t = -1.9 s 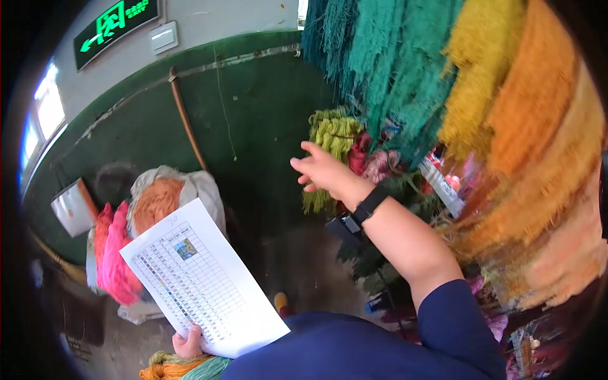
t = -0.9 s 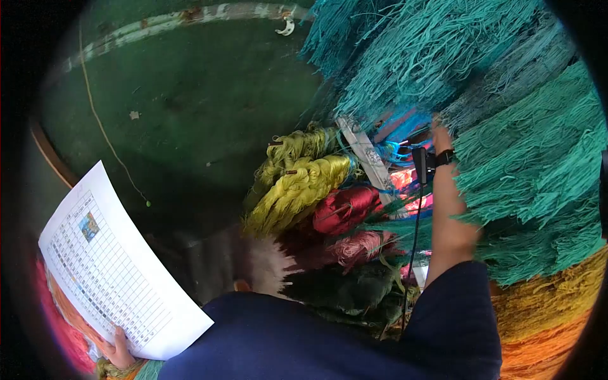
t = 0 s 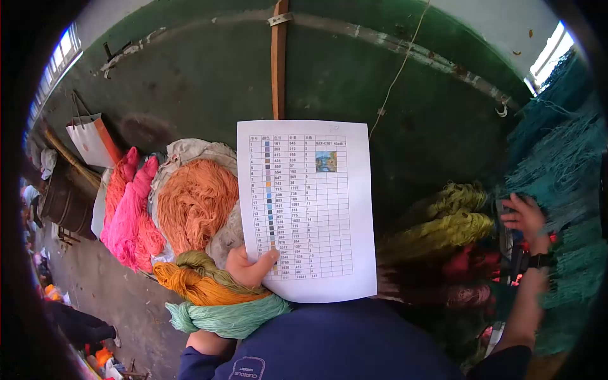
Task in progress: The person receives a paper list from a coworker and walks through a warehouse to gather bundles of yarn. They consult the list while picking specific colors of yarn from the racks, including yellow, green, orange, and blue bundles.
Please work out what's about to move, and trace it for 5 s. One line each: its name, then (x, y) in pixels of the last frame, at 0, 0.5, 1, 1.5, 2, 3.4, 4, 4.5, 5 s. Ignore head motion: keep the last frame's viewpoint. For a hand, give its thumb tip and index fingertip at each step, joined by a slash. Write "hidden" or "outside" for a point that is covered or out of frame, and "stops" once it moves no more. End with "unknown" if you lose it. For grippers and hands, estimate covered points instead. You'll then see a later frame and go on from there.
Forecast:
printed paper list: (308, 211) (313, 228) (340, 269) (374, 346) (396, 377) hidden hidden hidden hidden
bunch of orange, olive and mint yarn skeins: (219, 294) (212, 294) (219, 324) (244, 379) outside hidden hidden hidden hidden
left hand: (275, 254)/(279, 246) (274, 265)/(280, 258) (292, 303)/(299, 295) (323, 369)/(327, 361) outside unknown
right hand: (511, 199)/(510, 198) (444, 233)/(463, 203) (381, 313)/(374, 312) (397, 377)/(389, 375) outside unknown

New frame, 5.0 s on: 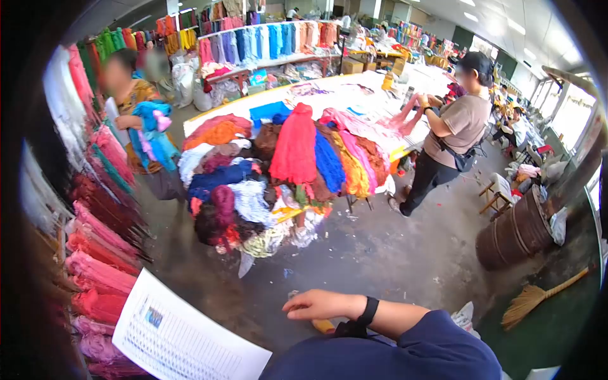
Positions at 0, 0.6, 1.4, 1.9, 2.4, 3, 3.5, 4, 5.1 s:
printed paper list: (185, 337) (248, 276) (185, 330) (177, 334) (163, 273) (165, 230) (135, 226) (132, 282) (109, 244)
bunch of orange, olive and mint yarn skeins: hidden (240, 377) outside outside (176, 349) (178, 305) (152, 300) (166, 355) (123, 313)
left hand: outside/(198, 379) (247, 328)/(245, 318) (202, 376)/(196, 366) (191, 378)/(187, 369) (172, 316)/(171, 309) (167, 266)/(165, 265) (140, 259)/(139, 257) (149, 314)/(147, 311) (120, 272)/(119, 266)
right hand: (291, 317)/(287, 311) (376, 270)/(368, 269) (313, 275)/(313, 269) (296, 248)/(300, 238) (285, 210)/(292, 198) (314, 238)/(316, 239) (234, 202)/(226, 189) (229, 212)/(227, 204) (232, 212)/(233, 205)

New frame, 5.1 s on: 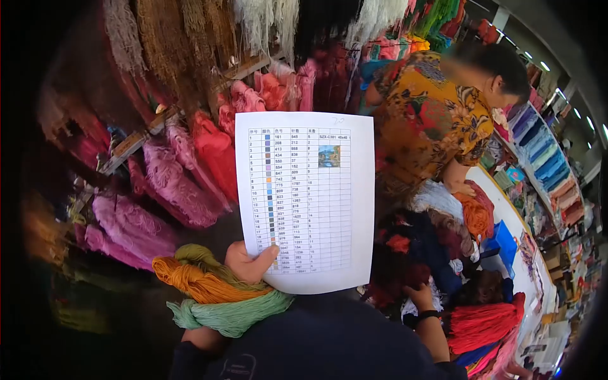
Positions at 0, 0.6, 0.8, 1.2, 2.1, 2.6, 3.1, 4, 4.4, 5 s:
printed paper list: (305, 201) (285, 140) (305, 122) (371, 97) (434, 78) (445, 72) (449, 62) (468, 64) (469, 58) (471, 56)
bunch of orange, olive and mint yarn skeins: (219, 293) (203, 191) (226, 159) (307, 102) (390, 70) (414, 62) (426, 53) (455, 56) (457, 51) (460, 49)
left hand: (275, 251)/(282, 241) (254, 169)/(262, 165) (275, 145)/(282, 143) (346, 104)/(349, 105) (417, 78)/(418, 82) (433, 71)/(433, 74) (440, 60)/(441, 62) (463, 62)/(463, 64) (464, 55)/(464, 57) (466, 53)/(466, 55)
right hand: (407, 289)/(414, 282) (406, 285)/(414, 289) (406, 287)/(415, 288) (406, 282)/(417, 282) (445, 92)/(442, 94) (457, 85)/(454, 87) (459, 71)/(456, 74) unknown

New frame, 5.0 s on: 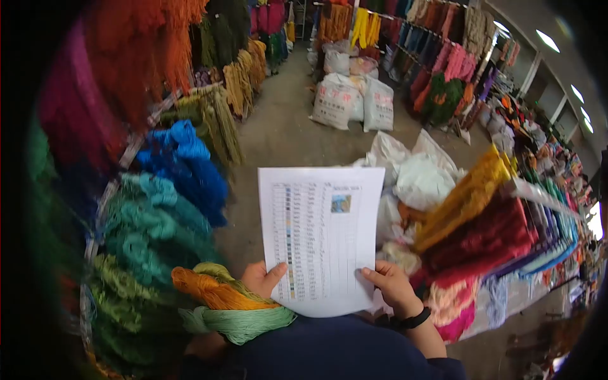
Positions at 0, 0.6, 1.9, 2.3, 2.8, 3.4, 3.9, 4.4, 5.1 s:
printed paper list: (321, 239) (323, 114) (258, 51) (228, 55) (213, 55) (210, 55) (200, 58) (199, 51) (196, 41)
bunch of orange, olive and mint yarn skeins: (231, 304) (264, 142) (247, 61) (220, 70) (222, 65) (219, 66) (227, 59) (230, 51) (228, 37)
left hand: (284, 263)/(292, 261) (300, 123)/(305, 127) (253, 57)/(254, 58) (225, 61)/(225, 62) (217, 58)/(215, 60) (214, 57)/(212, 57) (209, 57)/(207, 60) (209, 51)/(208, 55) (207, 40)/(204, 43)
right hand: (365, 269)/(357, 270) (352, 127)/(348, 130) (274, 48)/(272, 51) (242, 51)/(240, 53) (225, 50)/(224, 53) (222, 55)/(220, 58) (204, 56)/(204, 60) (199, 47)/(198, 50) (195, 41)/(196, 44)

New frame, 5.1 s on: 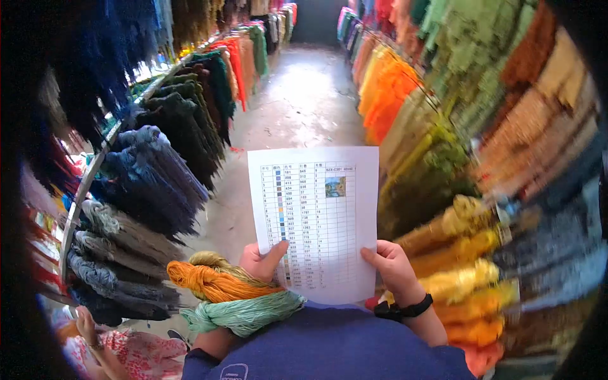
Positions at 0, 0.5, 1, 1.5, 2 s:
printed paper list: (315, 223) (269, 189) (232, 197) (92, 230) (91, 202)
bunch of orange, olive and mint yarn skeins: (233, 294) (166, 284) (275, 357) (156, 348) (126, 332)
blue yarn skein: (143, 190) (143, 190) (143, 190) (151, 154) (208, 67)
left hand: (285, 246)/(292, 241) (232, 274)/(239, 260) (239, 271)/(229, 264) (102, 270)/(112, 272) (92, 228)/(104, 230)
right hand: (366, 249)/(357, 252) (328, 219)/(310, 222) (259, 177)/(245, 174) (151, 147)/(149, 148) (205, 33)/(193, 32)

